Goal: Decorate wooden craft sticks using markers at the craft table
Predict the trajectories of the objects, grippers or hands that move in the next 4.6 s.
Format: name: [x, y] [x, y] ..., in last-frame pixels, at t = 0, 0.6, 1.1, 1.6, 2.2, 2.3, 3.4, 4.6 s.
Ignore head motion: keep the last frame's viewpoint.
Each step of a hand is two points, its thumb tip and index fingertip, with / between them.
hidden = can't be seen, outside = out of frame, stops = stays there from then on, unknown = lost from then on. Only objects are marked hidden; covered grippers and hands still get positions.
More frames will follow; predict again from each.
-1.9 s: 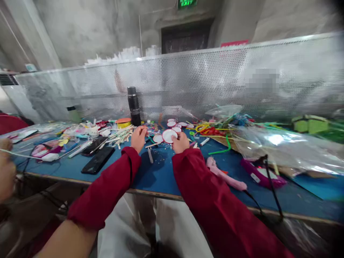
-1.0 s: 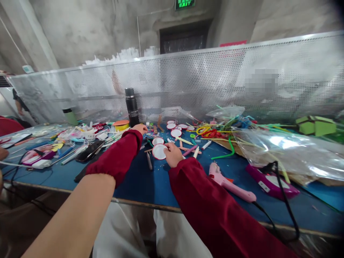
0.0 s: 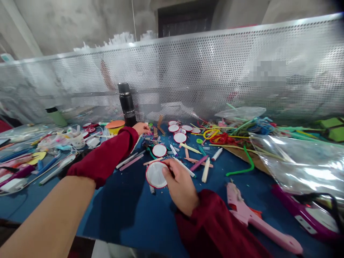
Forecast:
white disc with red rim: [157, 174] [149, 189] [158, 173] [149, 198] [151, 192] [154, 183] [156, 166] hidden
left hand: [150, 133]/[150, 132] [147, 142]/[148, 138] [151, 141]/[149, 143] [159, 151]/[161, 150] [160, 152]/[162, 152] [157, 147]/[158, 146] [155, 158]/[153, 153] [151, 151]/[146, 156]
right hand: [165, 167]/[159, 165] [157, 181]/[151, 177] [164, 167]/[160, 164] [153, 189]/[148, 187] [155, 183]/[150, 181] [158, 177]/[154, 175] [156, 158]/[156, 156] unknown

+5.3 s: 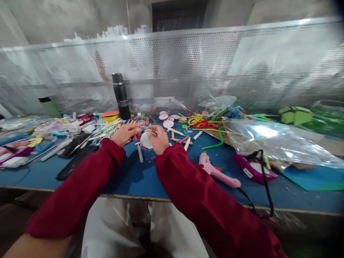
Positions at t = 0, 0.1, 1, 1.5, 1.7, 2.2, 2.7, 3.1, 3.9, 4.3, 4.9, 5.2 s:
white disc with red rim: [147, 140] [151, 139] [150, 138] [148, 140] [145, 142] [146, 139] [149, 135] [156, 130] [155, 130] [155, 130] [147, 140] [147, 142]
left hand: [144, 131]/[146, 125] [146, 134]/[149, 130] [151, 136]/[149, 133] [146, 139]/[146, 137] [144, 139]/[144, 138] [147, 134]/[147, 135] [150, 130]/[145, 133] [145, 129]/[145, 125] [144, 130]/[145, 131] [143, 128]/[143, 129] [133, 120]/[135, 121] [133, 121]/[136, 122]
right hand: [150, 134]/[150, 129] [151, 132]/[152, 127] [151, 131]/[150, 129] [148, 137]/[146, 130] [147, 139]/[142, 135] [150, 134]/[145, 131] [154, 130]/[152, 127] [162, 127]/[161, 124] [161, 127]/[164, 124] [160, 127]/[163, 124] [151, 134]/[152, 129] [151, 135]/[151, 131]

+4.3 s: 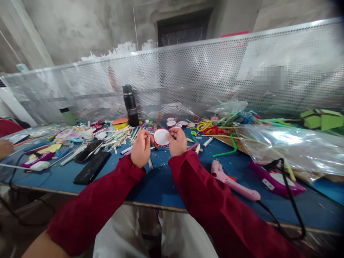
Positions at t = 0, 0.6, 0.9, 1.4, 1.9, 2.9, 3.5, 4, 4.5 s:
white disc with red rim: [162, 137] [155, 147] [154, 148] [153, 150] [153, 148] [153, 144] [153, 146] stops
left hand: [150, 135]/[151, 136] [141, 128]/[143, 129] [141, 129]/[144, 130] [143, 129]/[146, 131] [146, 131]/[148, 135] [149, 133]/[150, 138] [152, 139]/[152, 140] [151, 141]/[152, 143] [144, 136]/[147, 140]
right hand: [167, 134]/[170, 131] [159, 141]/[160, 136] [158, 142]/[159, 138] [157, 144]/[157, 139] [157, 143]/[159, 138] [160, 146]/[159, 145] stops

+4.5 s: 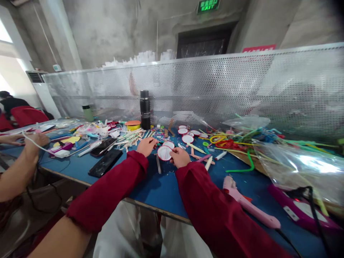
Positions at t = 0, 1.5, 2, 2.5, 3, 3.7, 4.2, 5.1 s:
left hand: [156, 141]/[158, 144] [152, 141]/[154, 143] [154, 141]/[155, 143] [153, 141]/[154, 143] [153, 141]/[154, 143] [152, 140]/[153, 142] [155, 137]/[154, 138] unknown

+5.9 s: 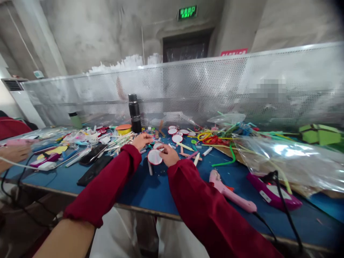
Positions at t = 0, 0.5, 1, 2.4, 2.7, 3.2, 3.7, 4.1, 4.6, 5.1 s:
white disc with red rim: [155, 157] [159, 166] [159, 166] [159, 166] [159, 166] [159, 166] [159, 166] [159, 165] [161, 152] [160, 152]
left hand: [155, 140]/[153, 139] [155, 144]/[153, 141] [158, 151]/[159, 145] [153, 142]/[151, 137] [153, 143]/[152, 139] [151, 145]/[152, 141] [151, 141]/[152, 136] [155, 165]/[151, 162] [158, 146]/[160, 145] [162, 148]/[161, 144]
right hand: [161, 154]/[157, 149] [159, 150]/[159, 150] [160, 149]/[159, 150] [162, 140]/[160, 135] [156, 141]/[156, 141] [161, 140]/[161, 142] [166, 142]/[166, 143] [164, 152]/[164, 153] [165, 148]/[165, 149] [165, 145]/[165, 146]

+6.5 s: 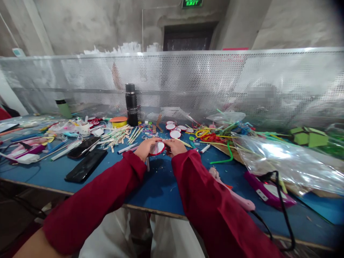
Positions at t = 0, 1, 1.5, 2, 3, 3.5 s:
left hand: [159, 142]/[163, 141] [159, 138]/[157, 139] [162, 140]/[160, 142] [153, 133]/[152, 135] [156, 134]/[155, 132] [157, 133]/[156, 133]
right hand: [162, 139]/[163, 144] [160, 137]/[164, 139] [163, 136]/[160, 130] [149, 152]/[154, 135] [150, 152]/[153, 137] [149, 149]/[153, 136]

